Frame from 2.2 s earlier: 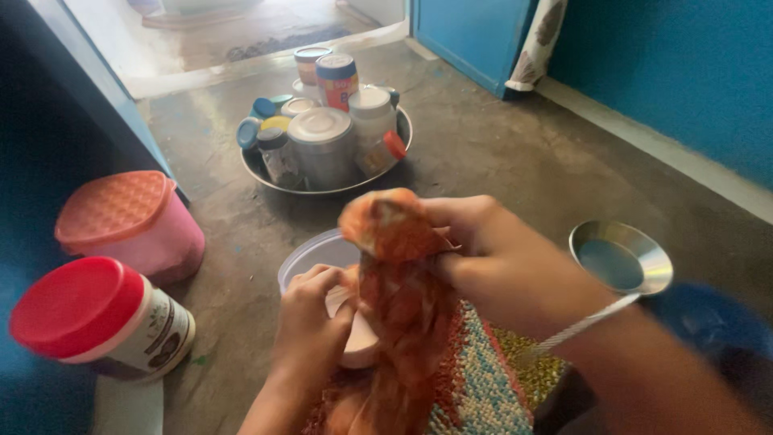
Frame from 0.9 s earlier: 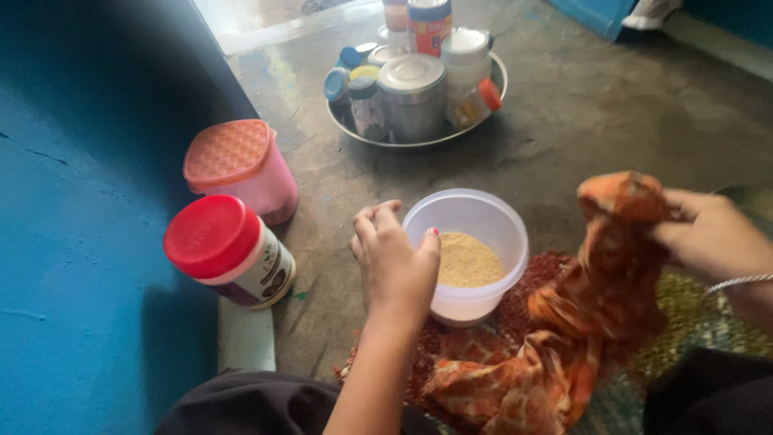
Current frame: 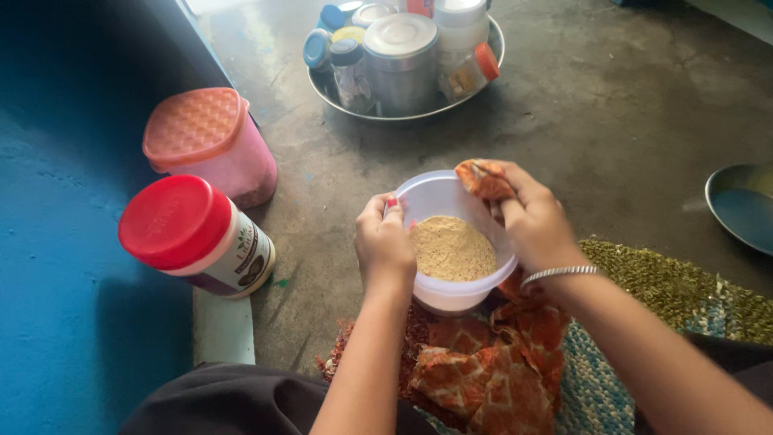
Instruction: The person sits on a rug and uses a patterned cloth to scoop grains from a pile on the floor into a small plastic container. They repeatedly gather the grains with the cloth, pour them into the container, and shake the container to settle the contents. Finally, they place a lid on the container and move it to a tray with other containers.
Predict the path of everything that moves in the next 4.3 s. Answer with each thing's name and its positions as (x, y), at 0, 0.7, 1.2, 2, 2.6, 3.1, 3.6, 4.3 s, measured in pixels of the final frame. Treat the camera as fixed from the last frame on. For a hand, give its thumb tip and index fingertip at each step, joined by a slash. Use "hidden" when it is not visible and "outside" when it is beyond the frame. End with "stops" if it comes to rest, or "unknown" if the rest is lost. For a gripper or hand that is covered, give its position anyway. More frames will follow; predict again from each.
translucent plastic container of grains: (452, 244) (451, 233) (451, 246) (497, 299) (505, 310) (502, 302) (492, 289) (522, 259)
orange patterned cloth: (507, 350) (474, 334) (569, 336) (615, 287) (543, 250) (576, 341) (509, 382) (550, 368)
left hand: (392, 197)/(405, 200) (389, 203)/(390, 217) (402, 226)/(390, 212) (454, 240)/(477, 208) (473, 234)/(481, 221) (476, 234)/(475, 223) (450, 233)/(444, 216) (519, 248)/(435, 214)
right hand: (506, 199)/(482, 170) (485, 326)/(503, 277) (628, 261)/(585, 212) (606, 171)/(546, 135) (470, 197)/(449, 216) (490, 212)/(474, 217) (553, 301)/(520, 301) (587, 230)/(578, 217)

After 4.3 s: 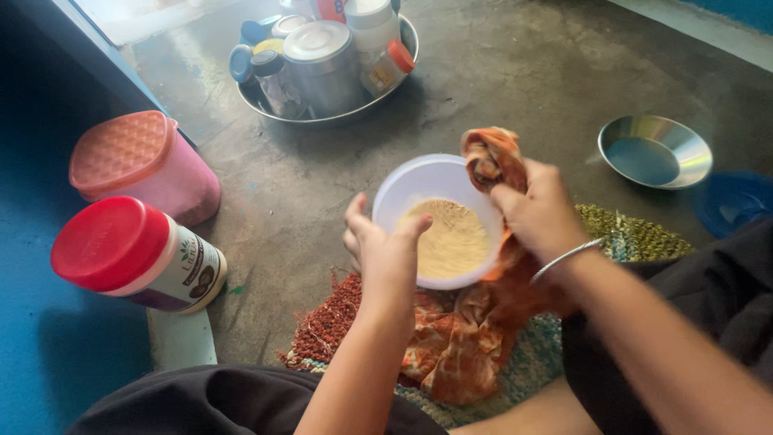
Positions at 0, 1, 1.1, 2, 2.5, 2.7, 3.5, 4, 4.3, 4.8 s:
translucent plastic container of grains: (438, 222) (455, 216) (445, 215) (438, 200) (442, 205) (447, 209) (436, 203) (417, 193) stops
orange patterned cloth: (477, 314) (465, 327) (463, 321) (478, 307) (480, 307) (462, 318) (507, 243) (473, 218) (468, 220) (464, 245)
left hand: (430, 212)/(360, 196) (491, 225)/(414, 159) (481, 216)/(407, 159) (464, 199)/(395, 159) (466, 203)/(389, 162) (465, 201)/(386, 165) (472, 212)/(384, 169) (449, 195)/(373, 169) (445, 186)/(369, 166) (453, 189)/(369, 171)
right hand: (490, 190)/(484, 181) (490, 158)/(468, 156) (492, 172)/(477, 165) (486, 158)/(467, 173) (521, 225)/(547, 211) (475, 334)/(529, 266) (494, 256)/(535, 184) (482, 171)/(464, 140) (475, 129)/(457, 148) (505, 186)/(496, 181)

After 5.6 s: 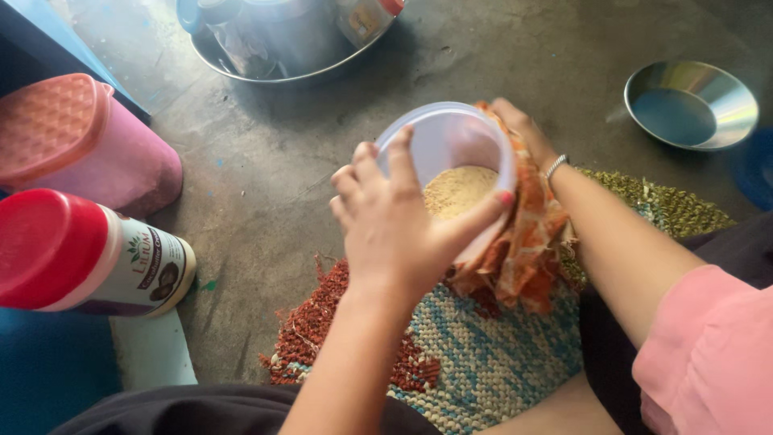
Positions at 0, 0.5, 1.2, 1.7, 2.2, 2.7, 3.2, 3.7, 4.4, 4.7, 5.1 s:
translucent plastic container of grains: (452, 181) (478, 183) (470, 181) (483, 206) (483, 203) (507, 233) (483, 225) (466, 219) (488, 241) (492, 244) (456, 223)
orange patterned cloth: (522, 230) (518, 264) (533, 261) (455, 114) (438, 120) (494, 115) (563, 327) (549, 320) (444, 147) (462, 157) (545, 233)
left hand: (505, 202)/(397, 130) (533, 209)/(416, 132) (538, 209)/(407, 131) (522, 288)/(431, 120) (527, 283)/(414, 125) (528, 330)/(453, 146) (407, 232)/(393, 179) (390, 202)/(393, 150) (423, 177)/(456, 153) (423, 180)/(453, 154) (371, 191)/(380, 169)
right hand: (493, 96)/(471, 113) (563, 166)/(548, 165) (590, 187)/(577, 138) (446, 105)/(425, 116) (434, 111)/(419, 131) (464, 145)/(471, 123) (584, 230)/(574, 234) (580, 198)/(559, 212) (422, 134)/(420, 159) (459, 143)/(443, 169) (563, 162)/(511, 180)

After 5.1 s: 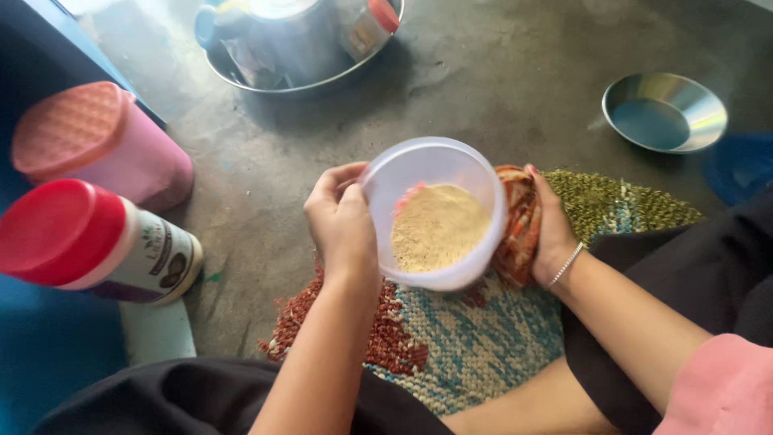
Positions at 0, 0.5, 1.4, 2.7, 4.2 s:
translucent plastic container of grains: (432, 215) (421, 203) (426, 171) (438, 196) (443, 186)
orange patterned cloth: (516, 227) (507, 303) (507, 145) (514, 257) (491, 262)
left hand: (358, 186)/(366, 167) (381, 229)/(357, 214) (376, 179)/(334, 178) (463, 239)/(379, 237) (406, 195)/(406, 201)
right hand: (529, 164)/(486, 180) (524, 228)/(485, 237) (499, 58)/(480, 80) (535, 214)/(526, 213) (527, 158)/(519, 152)

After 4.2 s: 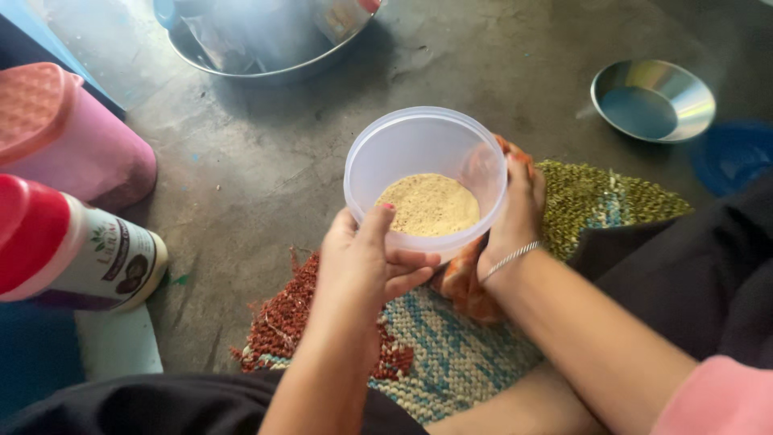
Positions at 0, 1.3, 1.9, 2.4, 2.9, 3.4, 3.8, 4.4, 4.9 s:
translucent plastic container of grains: (425, 186) (416, 182) (421, 189) (422, 207) (433, 215) (416, 183) (425, 200) (423, 230) (349, 169)
orange patterned cloth: (477, 266) (497, 233) (498, 257) (484, 278) (519, 241) (500, 230) (498, 270) (474, 285) (410, 261)
left hand: (385, 197)/(385, 203) (362, 165)/(357, 184) (362, 174)/(362, 191) (419, 233)/(349, 212) (389, 221)/(367, 226) (341, 177)/(339, 185) (353, 194)/(342, 190) (366, 255)/(362, 237) (319, 216)/(306, 203)
right hand: (514, 153)/(505, 147) (483, 101)/(468, 100) (466, 120)/(456, 127) (539, 209)/(514, 205) (566, 164)/(537, 159) (497, 112)/(474, 120) (508, 129)/(476, 136) (521, 214)/(528, 220) (428, 220)/(457, 202)

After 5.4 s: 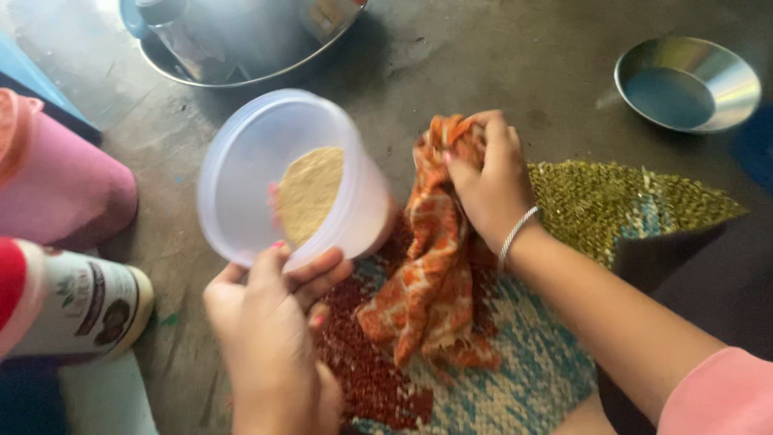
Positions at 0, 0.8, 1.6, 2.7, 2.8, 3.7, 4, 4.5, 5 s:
translucent plastic container of grains: (296, 186) (200, 178) (200, 178) (200, 178) (200, 178) (229, 167) (214, 174) (213, 180) (229, 191)
orange patterned cloth: (432, 248) (440, 243) (360, 434) hidden outside (280, 157) (255, 168) (210, 188) (261, 161)
left hand: (273, 246)/(269, 245) (284, 227)/(221, 229) (122, 380)/(332, 258) unknown
right hand: (444, 157)/(463, 134) (441, 257)/(470, 156) (292, 414)/(215, 212) unknown

